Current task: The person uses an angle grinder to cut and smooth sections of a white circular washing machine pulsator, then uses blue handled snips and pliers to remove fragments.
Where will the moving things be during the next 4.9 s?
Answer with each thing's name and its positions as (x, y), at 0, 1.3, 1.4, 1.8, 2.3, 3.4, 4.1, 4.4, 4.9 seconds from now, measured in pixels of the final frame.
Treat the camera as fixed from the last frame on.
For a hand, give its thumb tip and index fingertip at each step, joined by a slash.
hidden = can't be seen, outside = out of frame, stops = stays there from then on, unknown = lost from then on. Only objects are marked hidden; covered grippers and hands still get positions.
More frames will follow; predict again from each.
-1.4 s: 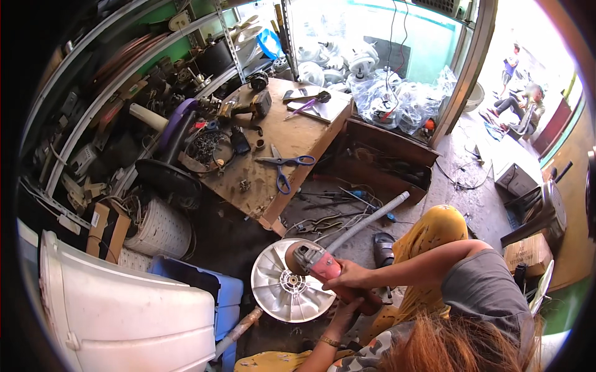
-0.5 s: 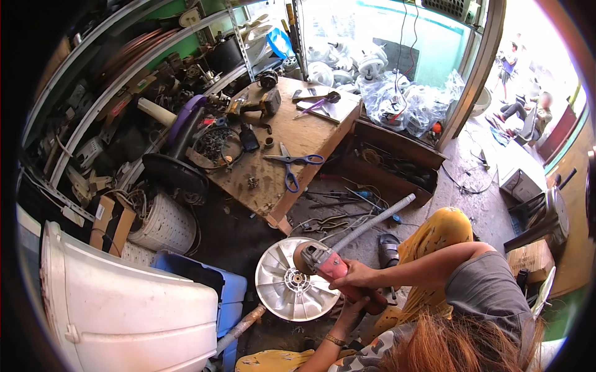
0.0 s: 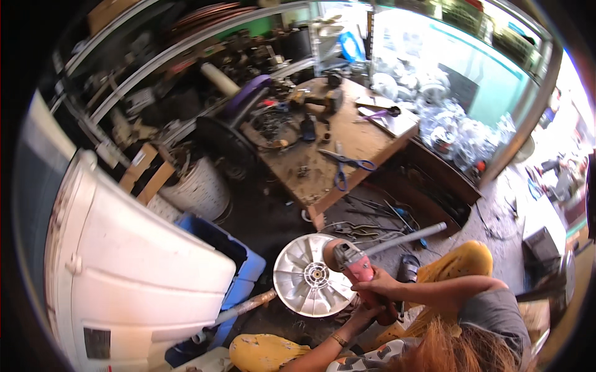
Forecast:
red angle grinder: (361, 272) (338, 256) (342, 258) (354, 251) (372, 250) (374, 262) (352, 269) (347, 271) (352, 266)
left hand: (382, 308)/(382, 295) (378, 281)/(368, 269) (381, 283)/(370, 270) (375, 312)/(358, 304) (364, 331)/(353, 315) (391, 310)/(387, 312) (192, 352)/(190, 346) (283, 311)/(271, 311) (297, 309)/(288, 305)
right hand: (352, 288)/(356, 271) (344, 272)/(339, 265) (346, 274)/(340, 267) (355, 264)/(350, 255) (373, 266)/(366, 254) (366, 272)/(368, 264) (350, 281)/(353, 263) (345, 284)/(351, 264) (351, 280)/(357, 260)

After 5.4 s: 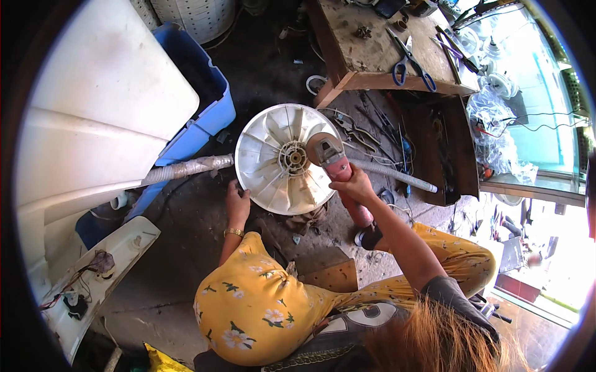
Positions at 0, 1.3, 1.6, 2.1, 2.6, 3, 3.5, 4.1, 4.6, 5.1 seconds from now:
red angle grinder: (339, 171) (348, 170) (334, 171) (335, 175) (339, 177) (350, 172) (356, 173) (349, 175) (326, 170) (333, 171)
right hand: (332, 186)/(345, 167) (340, 184)/(354, 167) (327, 188)/(341, 169) (327, 191)/(340, 172) (330, 193)/(345, 173) (341, 183)/(356, 167) (346, 183)/(359, 168) (339, 186)/(352, 172) (319, 186)/(334, 167) (325, 185)/(343, 165)

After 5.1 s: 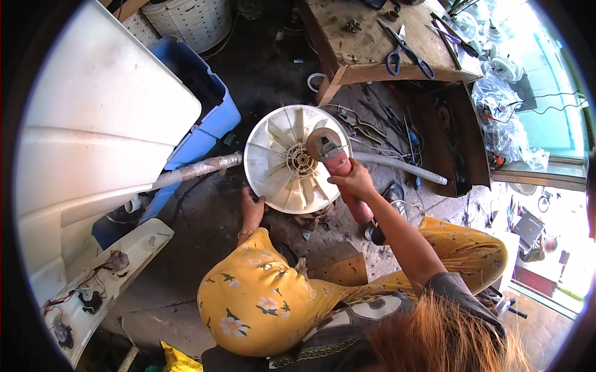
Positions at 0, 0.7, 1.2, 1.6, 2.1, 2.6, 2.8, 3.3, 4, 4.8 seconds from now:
red angle grinder: (338, 166) (343, 167) (345, 167) (338, 170) (351, 162) (345, 161) (342, 164) (347, 166) (346, 175) (352, 166)
left hand: (264, 197)/(254, 187) (267, 195)/(256, 185) (265, 196)/(253, 185) (264, 198)/(253, 187) (264, 196)/(251, 183) (264, 195)/(252, 182) (261, 196)/(249, 182) (262, 193)/(249, 177) stops
right hand: (330, 181)/(348, 160) (335, 181)/(351, 163) (335, 180)/(352, 163) (330, 186)/(345, 167) (342, 176)/(356, 157) (338, 175)/(350, 153) (336, 179)/(342, 157) (343, 182)/(348, 160) (342, 188)/(350, 164) (346, 185)/(354, 161)

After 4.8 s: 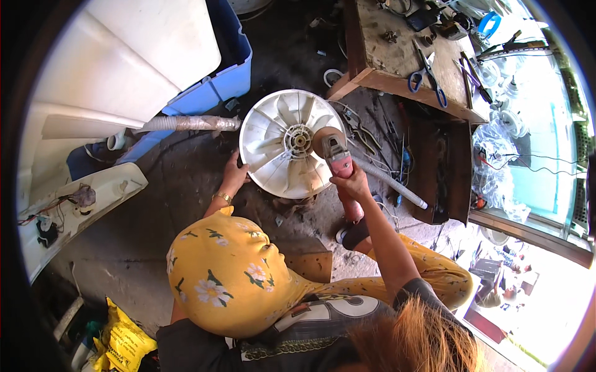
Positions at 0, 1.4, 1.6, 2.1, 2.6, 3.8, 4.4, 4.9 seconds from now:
red angle grinder: (341, 166) (338, 168) (336, 172) (356, 172) (339, 180) (324, 192) (343, 176) (334, 178)
white circular washing machine pulsator: (296, 142) (294, 143) (294, 143) (304, 144) (291, 150) (290, 152) (283, 149) (275, 139)
left hand: (249, 167)/(241, 148) (247, 169)/(238, 149) (248, 169)/(238, 149) (253, 137)/(254, 139) (248, 172)/(246, 164) (251, 179)/(253, 169) (236, 151)/(228, 144) (227, 155)/(226, 150)
right hand: (331, 183)/(343, 162) (330, 180)/(343, 162) (327, 185)/(341, 166) (344, 184)/(362, 168) (327, 191)/(341, 173) (315, 204)/(331, 185) (332, 187)/(350, 171) (322, 190)/(335, 169)

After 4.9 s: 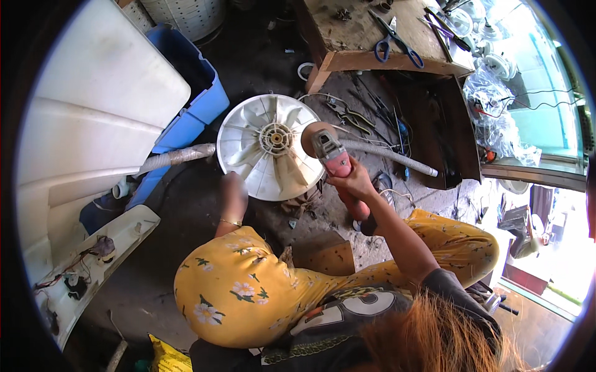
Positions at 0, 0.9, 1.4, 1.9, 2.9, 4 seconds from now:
red angle grinder: (338, 166) (331, 152) (332, 152) (333, 140) (331, 155) (333, 155)
white circular washing machine pulsator: (274, 143) (280, 142) (284, 143) (283, 142) (278, 135) (287, 137)
left hand: (232, 171)/(230, 166) (243, 173)/(239, 167) (247, 172)/(243, 166) (245, 173)/(241, 167) (258, 179)/(247, 167) (268, 181)/(258, 169)
right hand: (329, 181)/(338, 157) (324, 167)/(334, 149) (328, 168)/(338, 145) (327, 157)/(339, 136) (325, 171)/(336, 152) (323, 170)/(335, 153)

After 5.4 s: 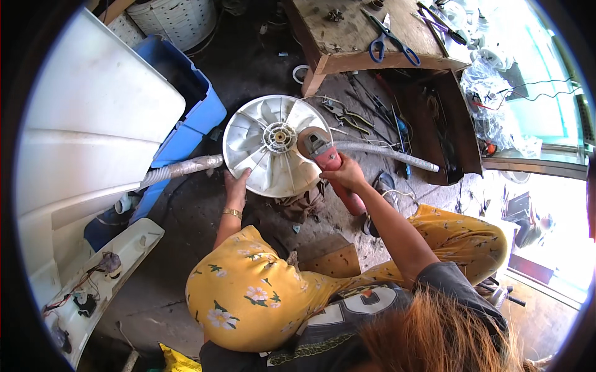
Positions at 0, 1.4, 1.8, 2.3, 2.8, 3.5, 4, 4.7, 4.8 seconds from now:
red angle grinder: (329, 162) (330, 160) (348, 160) (334, 165) (352, 156) (353, 157) (356, 154) (351, 157) (355, 159)
white circular washing machine pulsator: (278, 141) (277, 150) (277, 151) (277, 157) (272, 154) (274, 153) (279, 155) (270, 155) (275, 156)
left hand: (250, 169)/(238, 162) (254, 185)/(244, 179) (253, 186)/(243, 181) (259, 196)/(249, 190) (251, 191)/(241, 184) (254, 192)/(246, 187) (256, 190)/(226, 179) stops
right hand: (322, 176)/(335, 157) (322, 173)/(336, 157) (337, 172)/(352, 156) (325, 179)/(338, 162) (344, 166)/(353, 153) (343, 167)/(354, 155) (347, 166)/(358, 152) (342, 169)/(354, 153) (343, 170)/(355, 154)

